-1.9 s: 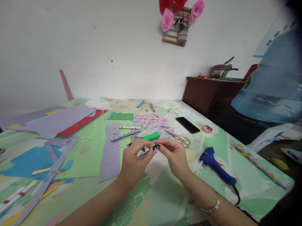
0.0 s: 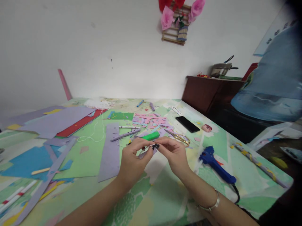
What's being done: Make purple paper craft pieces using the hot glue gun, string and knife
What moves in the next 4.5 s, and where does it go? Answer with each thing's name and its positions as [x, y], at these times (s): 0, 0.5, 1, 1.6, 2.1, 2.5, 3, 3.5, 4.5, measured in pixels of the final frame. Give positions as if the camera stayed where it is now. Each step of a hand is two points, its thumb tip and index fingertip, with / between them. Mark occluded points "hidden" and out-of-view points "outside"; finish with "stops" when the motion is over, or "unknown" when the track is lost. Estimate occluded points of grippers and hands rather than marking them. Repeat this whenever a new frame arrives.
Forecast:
small purple paper strip: [154, 151] [155, 150] [154, 147] [154, 149] [155, 150] [154, 152] [151, 154] [149, 154] [148, 156]
left hand: [152, 147]/[156, 146] [152, 146]/[155, 147] [150, 144]/[154, 143] [151, 144]/[156, 143] [151, 145]/[155, 144] [152, 146]/[152, 148] stops
right hand: [157, 145]/[155, 143] [157, 146]/[158, 143] [159, 143]/[157, 142] [157, 144]/[156, 144] [156, 146]/[156, 146] [157, 147]/[157, 148] [156, 149]/[155, 153] [156, 148]/[152, 150] [157, 146]/[154, 149]

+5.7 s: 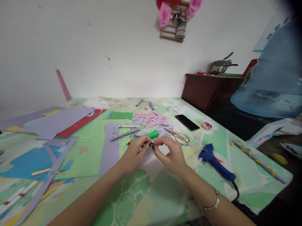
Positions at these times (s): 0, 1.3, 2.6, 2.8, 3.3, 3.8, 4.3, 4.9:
small purple paper strip: [148, 156] [152, 157] [154, 157] [154, 157] [151, 158] [151, 156] [155, 147] [156, 150]
short white string: hidden hidden hidden hidden hidden [150, 141] [152, 144] [154, 146]
left hand: [152, 142]/[151, 148] [152, 142]/[151, 148] [152, 144]/[153, 147] [152, 144]/[153, 148] [150, 143]/[148, 141] [153, 145]/[155, 145] [151, 146]/[154, 149] [152, 150]/[156, 153]
right hand: [156, 146]/[154, 146] [151, 151]/[153, 149] [155, 141]/[157, 149] [153, 143]/[155, 148] [155, 141]/[156, 146] [155, 142]/[155, 146] [154, 140]/[152, 146] [156, 144]/[155, 143]

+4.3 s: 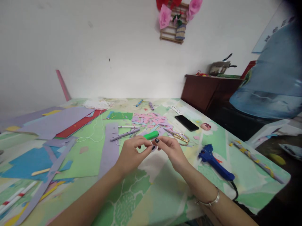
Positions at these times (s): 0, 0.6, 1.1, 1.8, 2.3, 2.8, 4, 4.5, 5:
small purple paper strip: [155, 148] [155, 150] [154, 150] [153, 152] [153, 151] [152, 152] [142, 159] stops
left hand: [151, 146]/[154, 149] [152, 150]/[156, 153] [152, 147]/[153, 151] [150, 147]/[153, 150] [150, 148]/[153, 150] [151, 149]/[156, 149] [148, 140]/[148, 147] [151, 142]/[150, 148] [151, 143]/[151, 148]
right hand: [155, 141]/[152, 146] [156, 144]/[155, 143] [155, 146]/[152, 144] [156, 147]/[153, 144] [157, 146]/[154, 145] [158, 146]/[154, 150] [155, 151]/[158, 134] [158, 144]/[157, 139] [154, 146]/[152, 146]

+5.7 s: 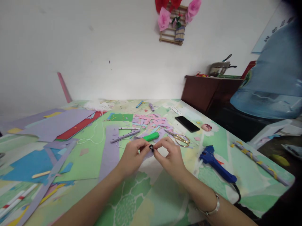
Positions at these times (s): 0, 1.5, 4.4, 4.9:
small purple paper strip: [148, 155] [149, 156] [138, 158] [140, 166]
right hand: [156, 149]/[154, 150] [155, 149]/[152, 153] [151, 150]/[151, 149] [145, 146]/[145, 145]

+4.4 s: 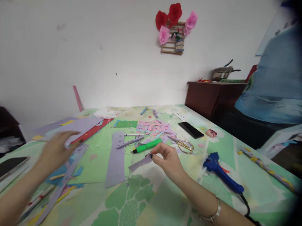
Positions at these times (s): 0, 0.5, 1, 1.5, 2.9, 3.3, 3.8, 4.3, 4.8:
small purple paper strip: [140, 163] [142, 171] [145, 176] [145, 179] [145, 172] [144, 167] [143, 162] [143, 165] [146, 166]
right hand: [153, 156]/[152, 155] [147, 153]/[147, 151] [148, 158]/[146, 157] [148, 159]/[146, 158] [144, 152]/[146, 156] [145, 148]/[146, 152] [146, 148]/[145, 149] [144, 150]/[143, 153] [144, 151]/[144, 154]

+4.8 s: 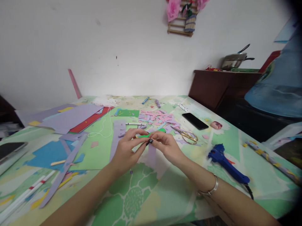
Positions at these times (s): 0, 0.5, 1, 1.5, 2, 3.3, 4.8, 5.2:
left hand: [146, 141]/[153, 140] [146, 143]/[151, 144] [146, 142]/[152, 143] [147, 147]/[152, 146] [144, 144]/[152, 140] [147, 145]/[151, 144] [147, 148]/[154, 144] [143, 139]/[148, 142]

